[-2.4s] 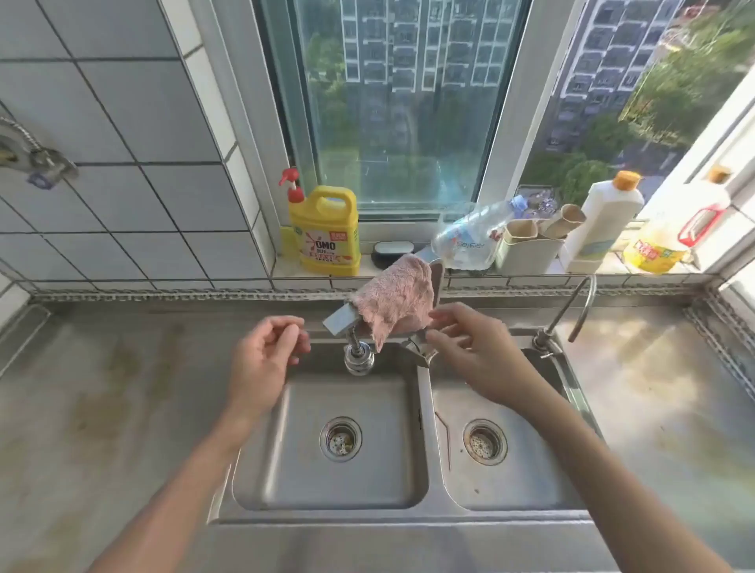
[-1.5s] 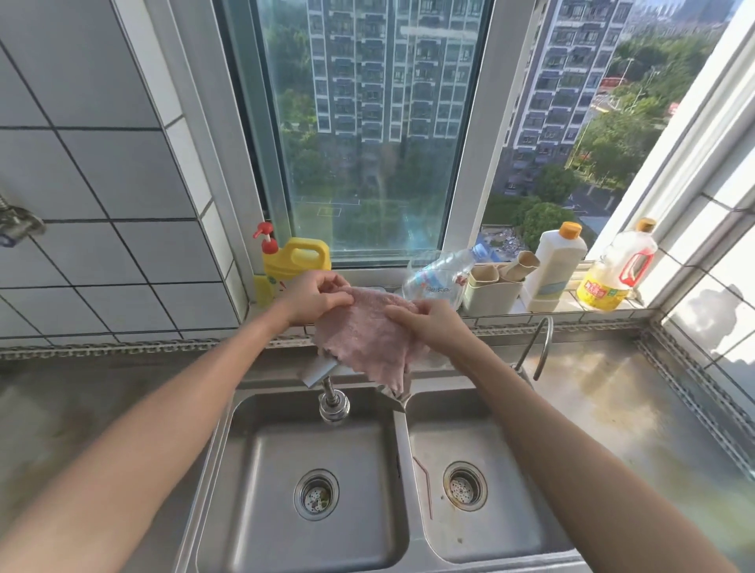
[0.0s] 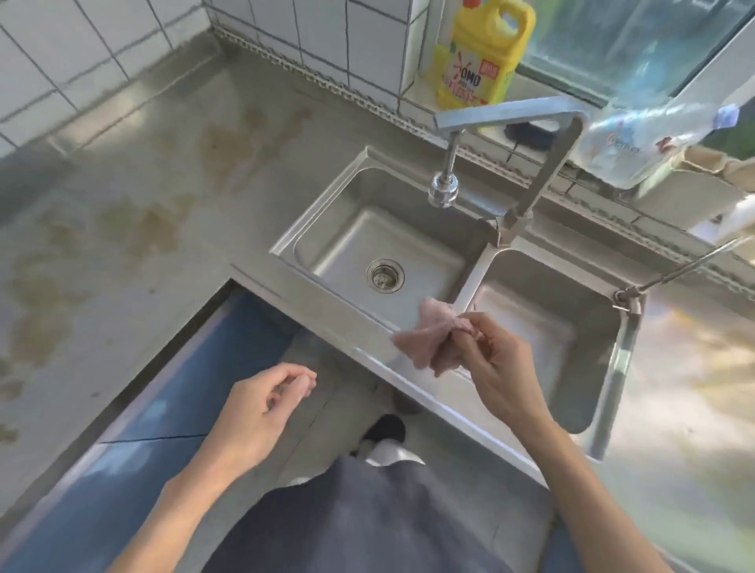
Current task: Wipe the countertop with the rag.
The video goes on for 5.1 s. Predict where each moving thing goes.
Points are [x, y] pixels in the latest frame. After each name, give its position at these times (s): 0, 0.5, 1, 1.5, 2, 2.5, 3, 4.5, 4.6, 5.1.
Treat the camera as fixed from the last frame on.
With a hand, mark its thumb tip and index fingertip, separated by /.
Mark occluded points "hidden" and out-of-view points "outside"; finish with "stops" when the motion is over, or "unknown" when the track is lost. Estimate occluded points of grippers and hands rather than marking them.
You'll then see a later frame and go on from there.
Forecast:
pink rag: [432, 336] outside outside outside outside outside outside [47, 389] [39, 371] [53, 368]
left hand: [304, 381]/[318, 379] outside outside outside outside outside outside outside stops
right hand: [458, 329]/[448, 331] [325, 545]/[304, 572] outside [16, 561]/outside outside outside outside [44, 421]/[40, 391] [25, 398]/[39, 366] [44, 396]/[51, 367]

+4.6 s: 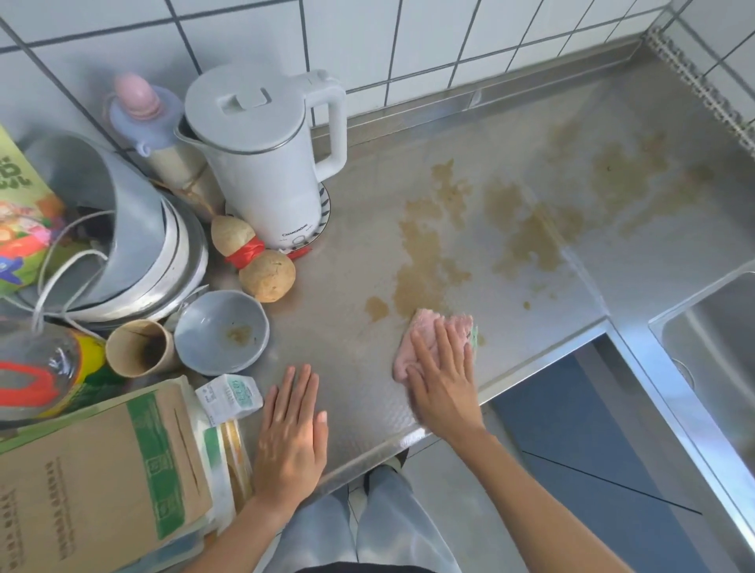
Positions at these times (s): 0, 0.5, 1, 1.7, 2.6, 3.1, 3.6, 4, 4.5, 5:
pink rag: [432, 343] [444, 347] [396, 359] [408, 329] [404, 247] [475, 335] [428, 363] [438, 304] [518, 277] [544, 262]
left hand: [318, 411]/[311, 376] [318, 411]/[310, 376] [318, 410]/[314, 377] [319, 361]/[308, 332] [320, 360]/[308, 330] [318, 358]/[307, 330] [323, 359]/[322, 333] [381, 330]/[381, 306] [394, 312]/[378, 286] [393, 313]/[376, 287]
right hand: [413, 364]/[419, 331] [430, 372]/[429, 338] [385, 395]/[378, 356] [405, 365]/[393, 331] [380, 268]/[386, 240] [460, 360]/[461, 326] [419, 397]/[412, 359] [419, 326]/[420, 293] [493, 292]/[498, 268] [527, 280]/[525, 255]

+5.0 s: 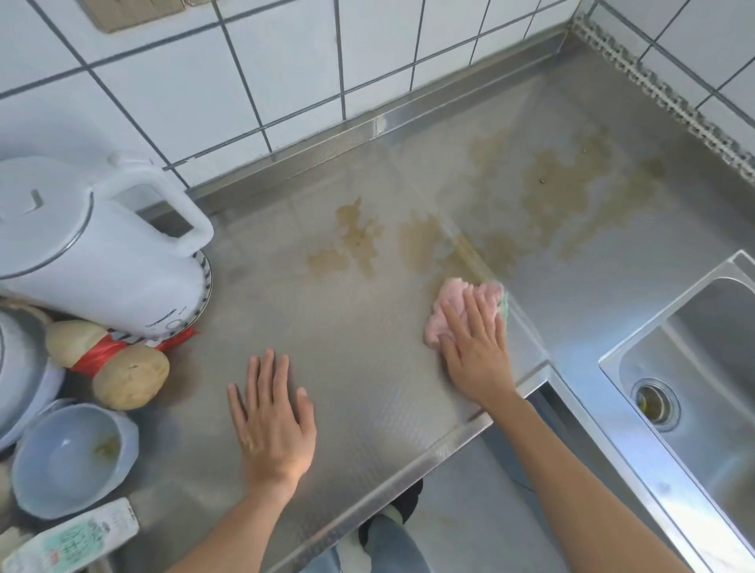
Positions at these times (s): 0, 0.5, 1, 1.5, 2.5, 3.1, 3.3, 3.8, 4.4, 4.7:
pink rag: [465, 308] [418, 332] [332, 335] [324, 263] [360, 286] [310, 294] [390, 263] [354, 336] [383, 351] [512, 304]
left hand: [294, 392]/[276, 362] [295, 393]/[277, 361] [296, 393]/[279, 363] [248, 348]/[226, 322] [251, 348]/[228, 322] [251, 348]/[229, 322] [250, 349]/[228, 323] [250, 348]/[228, 322] [304, 342]/[301, 315] [359, 306]/[345, 279]
right hand: [446, 333]/[445, 301] [415, 364]/[403, 331] [329, 371]/[316, 336] [293, 285]/[303, 256] [354, 322]/[344, 294] [306, 327]/[296, 300] [375, 285]/[379, 257] [349, 366]/[337, 335] [370, 380]/[361, 348] [491, 315]/[496, 288]

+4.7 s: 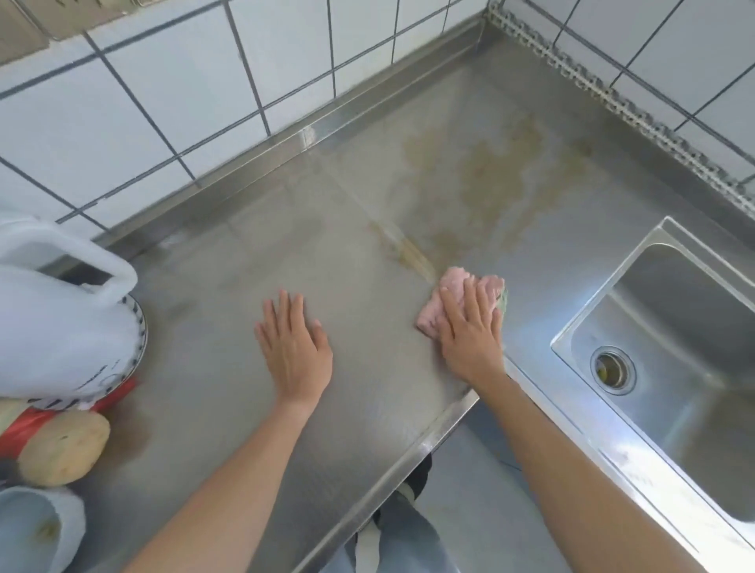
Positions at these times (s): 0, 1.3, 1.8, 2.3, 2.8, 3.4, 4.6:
pink rag: [461, 301] [428, 208] [442, 255] [386, 273] [430, 252] [494, 260] [551, 216]
left hand: [310, 326]/[292, 300] [322, 311]/[294, 292] [321, 313]/[293, 293] [323, 312]/[296, 292] [323, 312]/[297, 294] [342, 307]/[325, 289] [402, 252]/[369, 241]
right hand: [443, 315]/[445, 287] [411, 227]/[411, 201] [438, 281]/[423, 258] [378, 299]/[368, 273] [411, 265]/[416, 238] [472, 269]/[478, 243] [539, 235]/[533, 212]

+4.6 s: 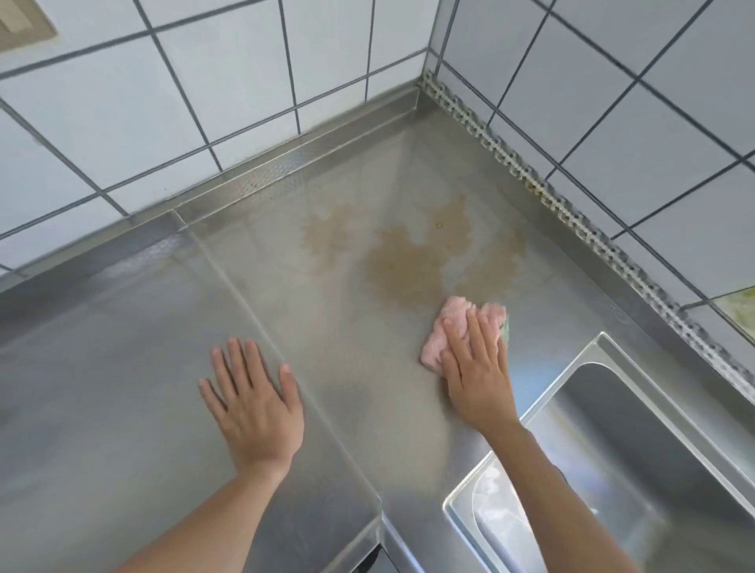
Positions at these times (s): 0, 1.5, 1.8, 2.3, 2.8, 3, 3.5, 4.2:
pink rag: [465, 331] [389, 255] [326, 308] [299, 254] [379, 226] [299, 239] [347, 180] [329, 186]
left hand: [277, 369]/[241, 349] [278, 370]/[243, 349] [278, 372]/[242, 349] [279, 370]/[245, 348] [247, 330]/[226, 308] [236, 297]/[205, 280] stops
right hand: [448, 354]/[448, 321] [362, 263]/[377, 241] [315, 337]/[307, 307] [278, 276]/[280, 247] [357, 237]/[364, 213] [280, 261]/[278, 228] [321, 189]/[330, 167] [304, 201]/[308, 175]

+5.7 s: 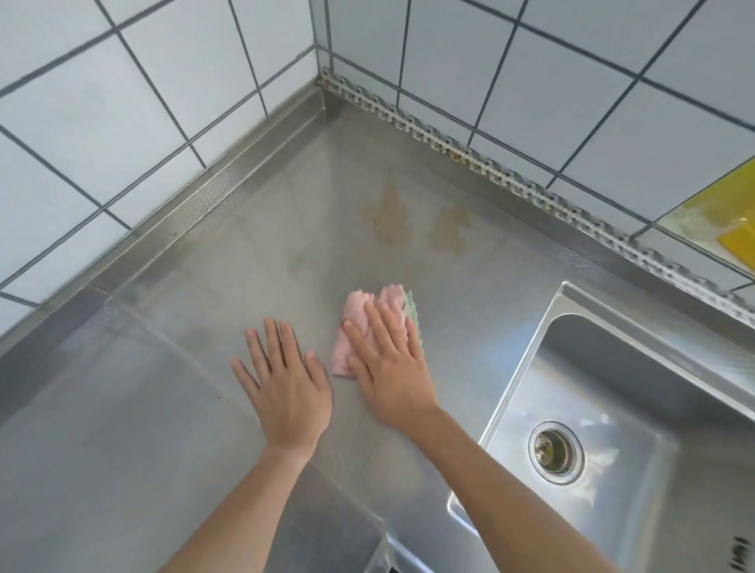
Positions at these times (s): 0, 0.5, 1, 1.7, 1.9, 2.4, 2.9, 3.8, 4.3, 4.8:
pink rag: [376, 325] [468, 250] [501, 277] [473, 240] [425, 199] [435, 210] [361, 249] [414, 192] [389, 296] [366, 282]
left hand: [304, 357]/[278, 329] [304, 356]/[278, 330] [305, 309]/[277, 292] [315, 303]/[275, 288] [316, 302]/[275, 287] [315, 303]/[276, 288] [310, 305]/[278, 287] [311, 303]/[279, 287] [307, 307]/[280, 286] [282, 391]/[268, 362]
right hand: [357, 355]/[352, 321] [440, 258]/[451, 234] [489, 301]/[485, 268] [459, 257]/[456, 229] [401, 210]/[409, 187] [422, 227]/[420, 201] [357, 277]/[342, 255] [404, 211]/[397, 189] [383, 327]/[371, 298] [345, 304]/[349, 273]

